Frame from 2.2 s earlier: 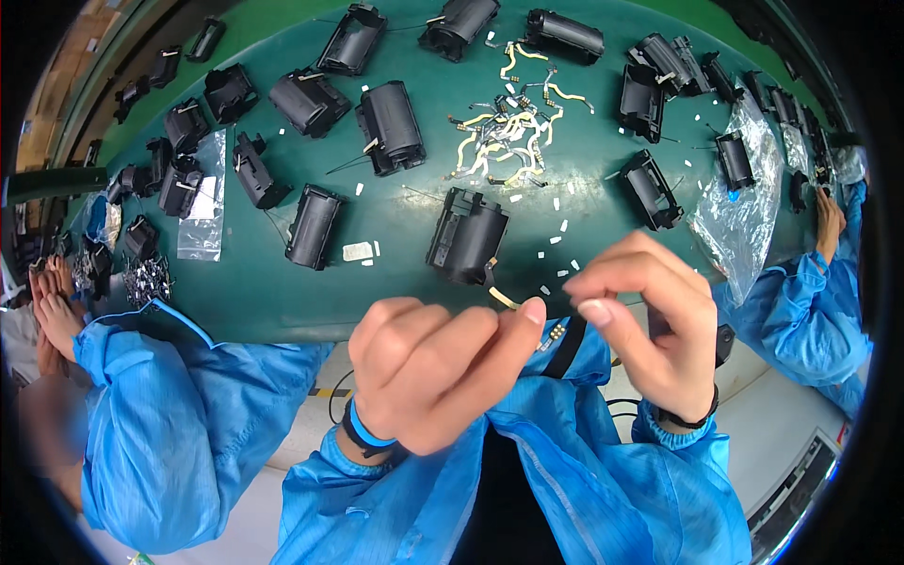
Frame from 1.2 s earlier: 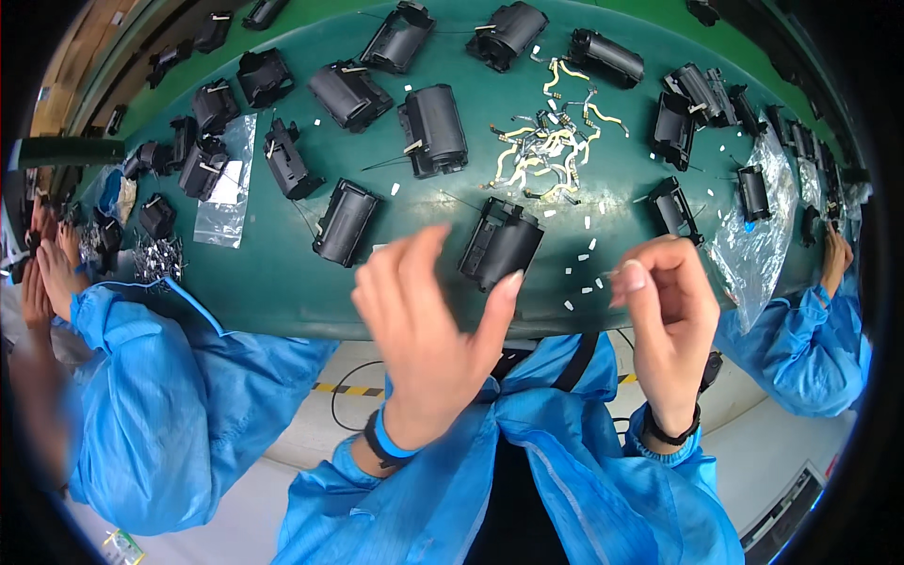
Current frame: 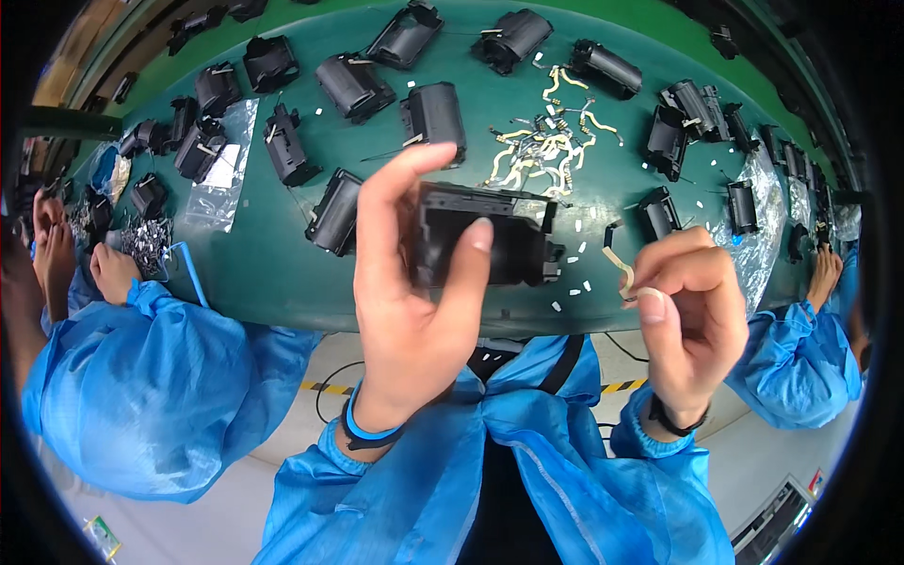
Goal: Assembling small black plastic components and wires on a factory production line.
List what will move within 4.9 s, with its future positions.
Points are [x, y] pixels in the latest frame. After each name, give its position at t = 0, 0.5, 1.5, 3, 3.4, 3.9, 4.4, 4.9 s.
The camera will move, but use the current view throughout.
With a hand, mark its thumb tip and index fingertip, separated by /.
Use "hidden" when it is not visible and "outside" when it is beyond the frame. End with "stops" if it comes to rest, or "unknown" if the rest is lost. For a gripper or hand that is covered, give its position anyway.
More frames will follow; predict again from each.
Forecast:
black plastic housing with antenna wire: [487, 240] [437, 247] [500, 264] [498, 276] [502, 268] [486, 232] [496, 232] [504, 205]
yellow flex cable: [620, 264] [592, 323] [527, 362] [514, 345] [503, 327] [509, 289] [513, 285] [508, 258]
left hand: [486, 229]/[446, 147] [448, 235]/[410, 169] [449, 216]/[494, 196] [462, 236]/[502, 218] [463, 226]/[501, 208] [441, 206]/[472, 174] [454, 208]/[481, 173] [456, 183]/[479, 155]
right hand: [627, 293]/[652, 287] [634, 349]/[662, 333] [577, 377]/[605, 366] [553, 347]/[586, 340] [541, 331]/[572, 323] [543, 292]/[556, 277] [549, 279]/[550, 264] [556, 275]/[550, 251]

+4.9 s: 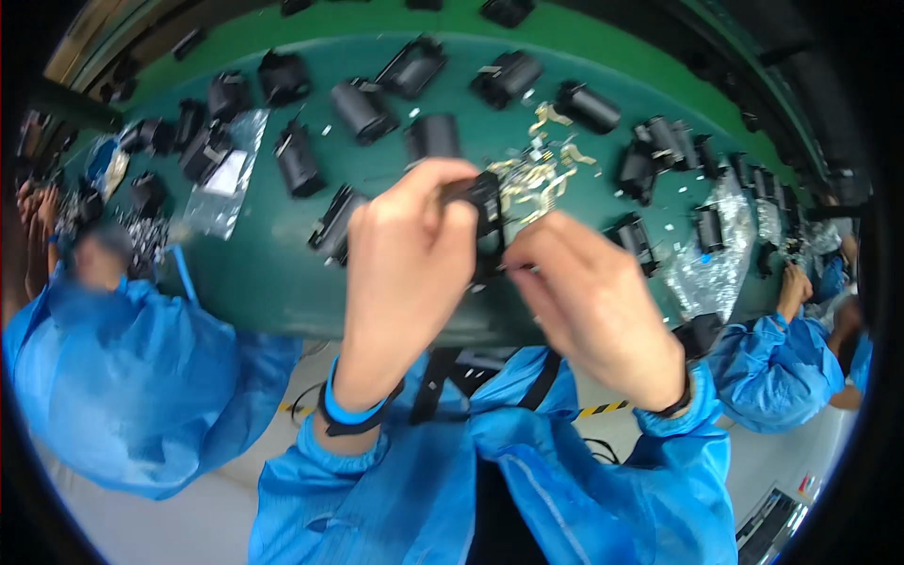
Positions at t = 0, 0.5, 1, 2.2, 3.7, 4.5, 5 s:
black plastic housing with antenna wire: [483, 226] [414, 201] [437, 205] [442, 204] [523, 235] [497, 256] [498, 260]
yellow flex cable: [488, 271] [483, 245] [478, 219] hidden [547, 226] [505, 270] [510, 260]
left hand: [442, 206]/[463, 181] [376, 191]/[387, 169] [393, 189]/[403, 168] [429, 216]/[432, 184] [520, 263]/[526, 225] [473, 248]/[475, 222] [489, 296]/[480, 235]
right hand: [531, 286]/[525, 263] [478, 290]/[472, 220] [500, 263]/[517, 215] [497, 232]/[501, 218] [528, 274]/[568, 235] [476, 299]/[535, 225] [483, 311]/[536, 228]

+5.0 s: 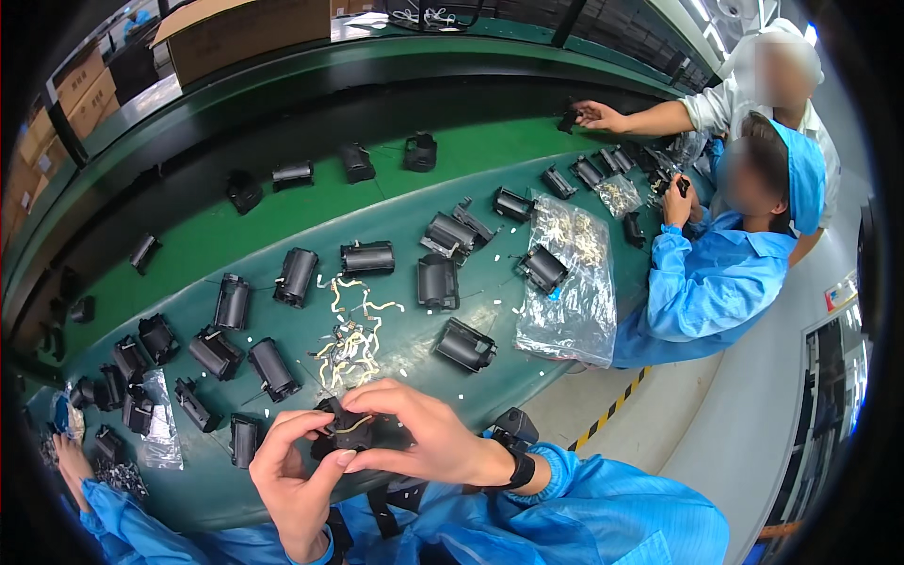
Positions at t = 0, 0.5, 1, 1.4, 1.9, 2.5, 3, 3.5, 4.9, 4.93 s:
black plastic housing with antenna wire: [343, 431] [336, 428] [341, 416] [338, 423] [321, 425] [329, 440] [317, 425] [333, 439] [352, 465] [353, 468]
yellow flex cable: [352, 427] [357, 423] [362, 420] [356, 426] [344, 433] [343, 449] [329, 433] [339, 437] [350, 451] [348, 453]
left hand: [353, 454]/[324, 419] [371, 453]/[342, 421] [371, 443]/[339, 413] [355, 444]/[325, 405] [336, 442]/[324, 427] [319, 437]/[301, 419] [328, 442]/[305, 425] [329, 448]/[310, 433] [335, 450]/[335, 432] [335, 452]/[333, 435]
right hand: [353, 466]/[350, 403] [368, 432]/[361, 417] [376, 424]/[372, 419] [367, 419]/[365, 420] [359, 442]/[353, 435] [342, 463]/[334, 420] [351, 440]/[331, 424] [359, 444]/[346, 429] [360, 451]/[352, 438] [359, 452]/[351, 439]

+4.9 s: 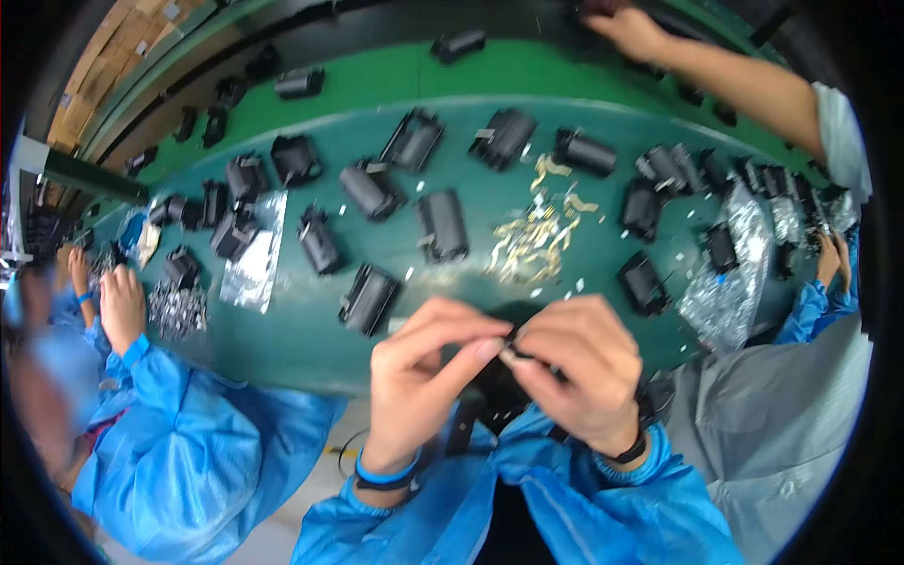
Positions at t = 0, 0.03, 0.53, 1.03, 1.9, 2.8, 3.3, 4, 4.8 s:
black plastic housing with antenna wire: [504, 370] [503, 375] [510, 379] [502, 394] [515, 409] [524, 410] [523, 415] [523, 411] [522, 376]
yellow flex cable: [508, 353] [506, 355] [514, 358] [510, 363] [521, 383] [519, 392] [519, 400] [521, 399] [537, 395]
left hand: [490, 346]/[500, 326] [487, 349]/[497, 328] [492, 361]/[501, 337] [489, 360]/[500, 341] [510, 392]/[512, 358] [493, 400]/[505, 366] [494, 401]/[503, 377] [496, 398]/[505, 379] [496, 408]/[486, 384]
right hand: [516, 357]/[527, 339] [515, 358]/[525, 340] [521, 363]/[535, 346] [516, 368]/[532, 351] [522, 381]/[540, 363] [522, 389]/[533, 370] [517, 400]/[529, 376] [515, 392]/[541, 377] [524, 423]/[563, 362]

